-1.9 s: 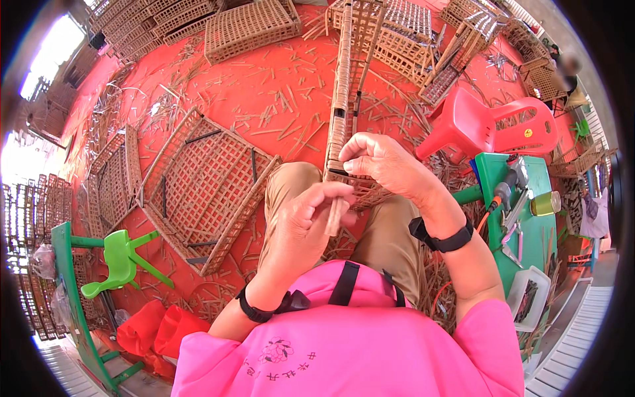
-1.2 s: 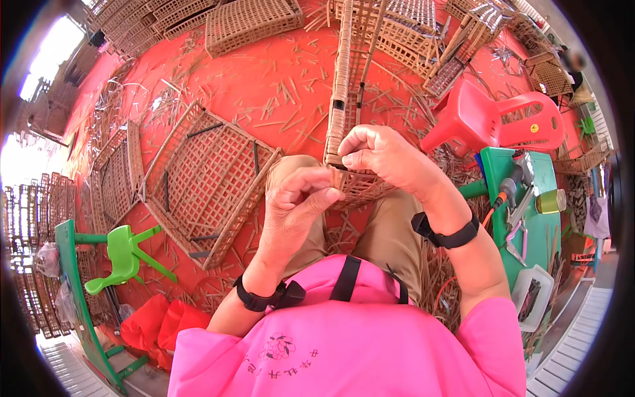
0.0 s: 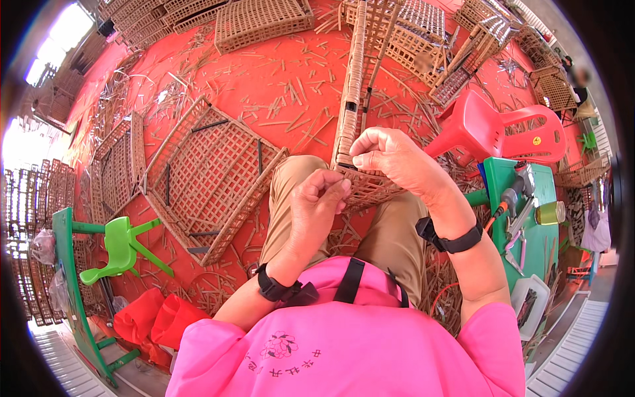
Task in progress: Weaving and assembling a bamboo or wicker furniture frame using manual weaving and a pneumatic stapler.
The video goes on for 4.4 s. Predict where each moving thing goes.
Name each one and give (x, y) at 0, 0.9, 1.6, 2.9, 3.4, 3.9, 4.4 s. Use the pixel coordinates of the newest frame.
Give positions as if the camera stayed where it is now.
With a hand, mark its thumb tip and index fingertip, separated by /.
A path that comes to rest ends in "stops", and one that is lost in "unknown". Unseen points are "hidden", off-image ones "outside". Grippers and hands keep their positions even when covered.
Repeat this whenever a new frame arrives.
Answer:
woven wicker furniture frame: hidden (379, 86) (371, 85) (379, 70) stops
flat wicker binding strip: (343, 177) (338, 181) (325, 147) (347, 150) stops
left hand: (345, 182)/(345, 185) (334, 171)/(334, 166) (308, 109)/(310, 113) (355, 115)/(354, 116) stops

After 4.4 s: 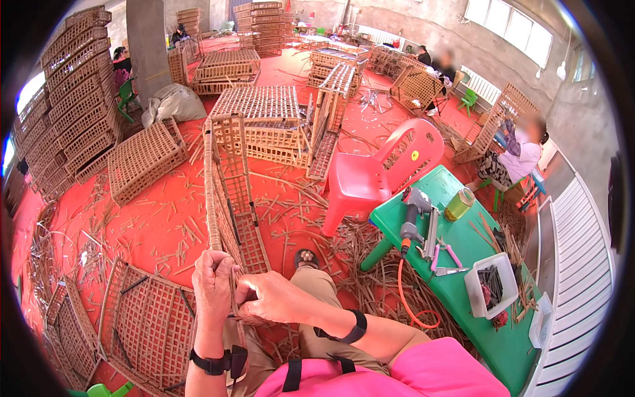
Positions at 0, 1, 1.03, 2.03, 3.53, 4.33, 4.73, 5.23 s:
woven wicker furniture frame: (229, 214) (228, 216) (229, 215) (226, 218) (221, 248) (226, 266) (230, 273) (232, 269)
flat wicker binding strip: (234, 296) (234, 295) (233, 296) (236, 301) (248, 322) (255, 351) (273, 379) (274, 382)
left hand: (227, 259)/(226, 261) (224, 256)/(225, 259) (224, 256)/(225, 258) (227, 252)/(227, 256) (226, 280)/(227, 279) (248, 306)/(239, 300) (271, 334)/(267, 333) (268, 330)/(265, 331)
right hand: (244, 309)/(245, 299) (244, 310)/(244, 301) (244, 311)/(244, 301) (243, 311)/(241, 299) (268, 324)/(266, 306) (268, 323)/(264, 308) (268, 315)/(261, 291) (265, 312)/(257, 275)

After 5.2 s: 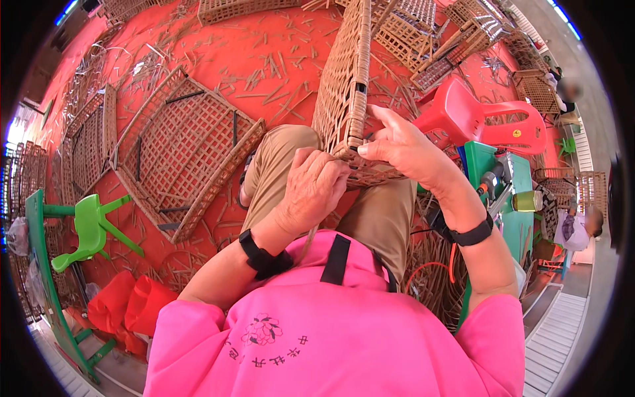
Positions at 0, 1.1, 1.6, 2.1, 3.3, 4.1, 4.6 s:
woven wicker furniture frame: (350, 87) (367, 74) (366, 71) (358, 72) (345, 90) stops
flat wicker binding strip: (312, 236) (324, 221) (323, 217) (322, 215) (331, 208) (328, 217) (331, 214)
left hand: (342, 174)/(344, 170) (346, 184)/(358, 173) (349, 182)/(348, 178) (343, 183)/(336, 185) (352, 165)/(353, 170) (348, 165)/(342, 162) (343, 170)/(342, 166)
right hand: (362, 148)/(366, 112) (344, 147)/(333, 140) (348, 147)/(356, 155) (347, 152)/(369, 161) (362, 144)/(353, 121) (356, 144)/(348, 133) (357, 142)/(347, 133)

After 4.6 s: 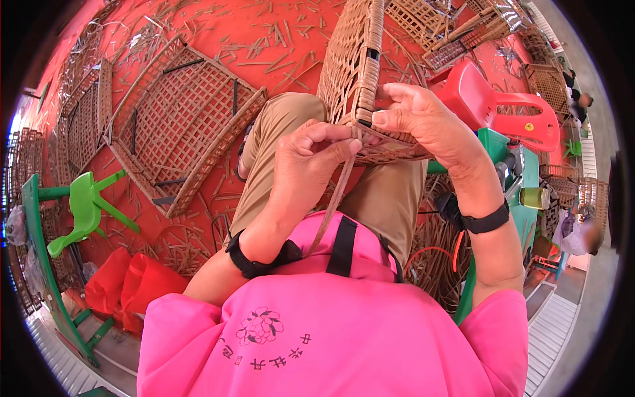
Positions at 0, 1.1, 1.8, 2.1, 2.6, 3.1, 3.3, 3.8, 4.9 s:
woven wicker furniture frame: (361, 60) (365, 62) (365, 64) (364, 63) (365, 64) (365, 71) stops
left hand: (354, 145)/(352, 141) (351, 141)/(349, 137) (353, 136)/(348, 135) (357, 135)/(354, 136) (354, 133)/(350, 132) (353, 140)/(343, 133) (350, 135)/(348, 127) (355, 134)/(357, 136) (348, 136)/(343, 134)
right hand: (373, 115)/(361, 104) (369, 115)/(356, 104) (368, 113)/(358, 111) (369, 115)/(359, 114) (365, 110)/(358, 121) (363, 111)/(356, 116) (362, 111)/(359, 117) (361, 108)/(359, 114) (363, 110)/(354, 113)

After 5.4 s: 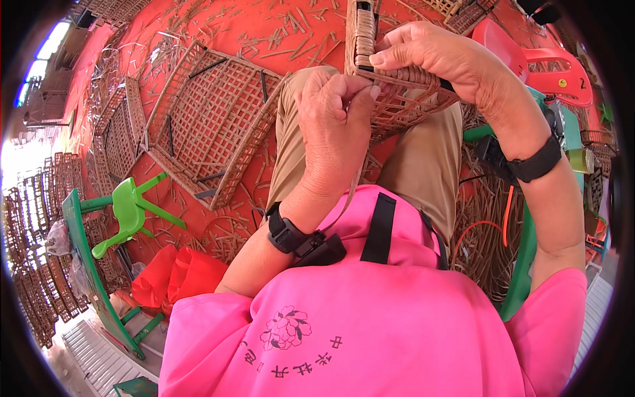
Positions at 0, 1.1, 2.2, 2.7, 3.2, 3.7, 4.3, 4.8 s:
woven wicker furniture frame: (363, 30) (357, 21) (358, 13) (357, 15) (357, 17) (359, 17) (373, 2) outside
flat wicker binding strip: (356, 177) (350, 168) (358, 164) (362, 134) (367, 132) (366, 135) (376, 126) (372, 148)
left hand: (372, 95)/(364, 97) (372, 94)/(359, 88) (383, 88)/(377, 65) (360, 83)/(351, 77) (378, 92)/(372, 71) (372, 101)/(364, 86) (367, 79)/(357, 76) (375, 86)/(361, 79)
right hand: (371, 62)/(370, 67) (368, 66)/(366, 72) (381, 53)/(375, 60) (387, 69)/(391, 70) (384, 72)/(394, 86) (380, 76)/(403, 91) (383, 94)/(410, 87) (371, 95)/(399, 87)

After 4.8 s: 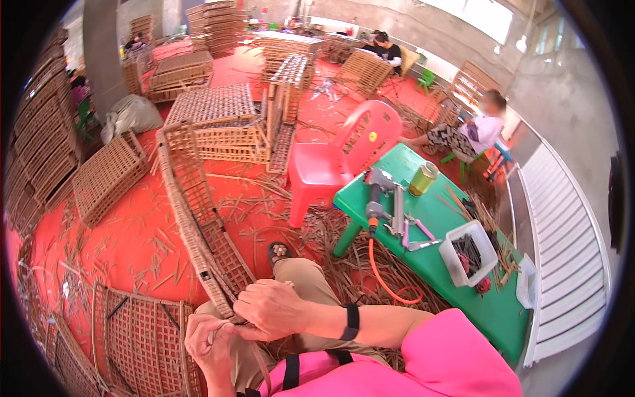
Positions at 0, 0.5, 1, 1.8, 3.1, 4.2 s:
woven wicker furniture frame: (198, 233) (217, 220) (210, 214) (213, 212) (215, 219) (222, 223)
flat wicker binding strip: (260, 359) (268, 343) (268, 335) (262, 335) (256, 324) (261, 328)
left hand: (236, 324)/(226, 324) (237, 302)/(229, 306) (236, 288)/(231, 293) (226, 288)/(223, 295) (223, 283)/(221, 291) (233, 287)/(230, 284)
right hand: (238, 329)/(249, 312) (243, 309)/(254, 290) (243, 295)/(255, 278) (235, 299)/(247, 283) (311, 317)/(330, 286) (313, 314)/(333, 284)

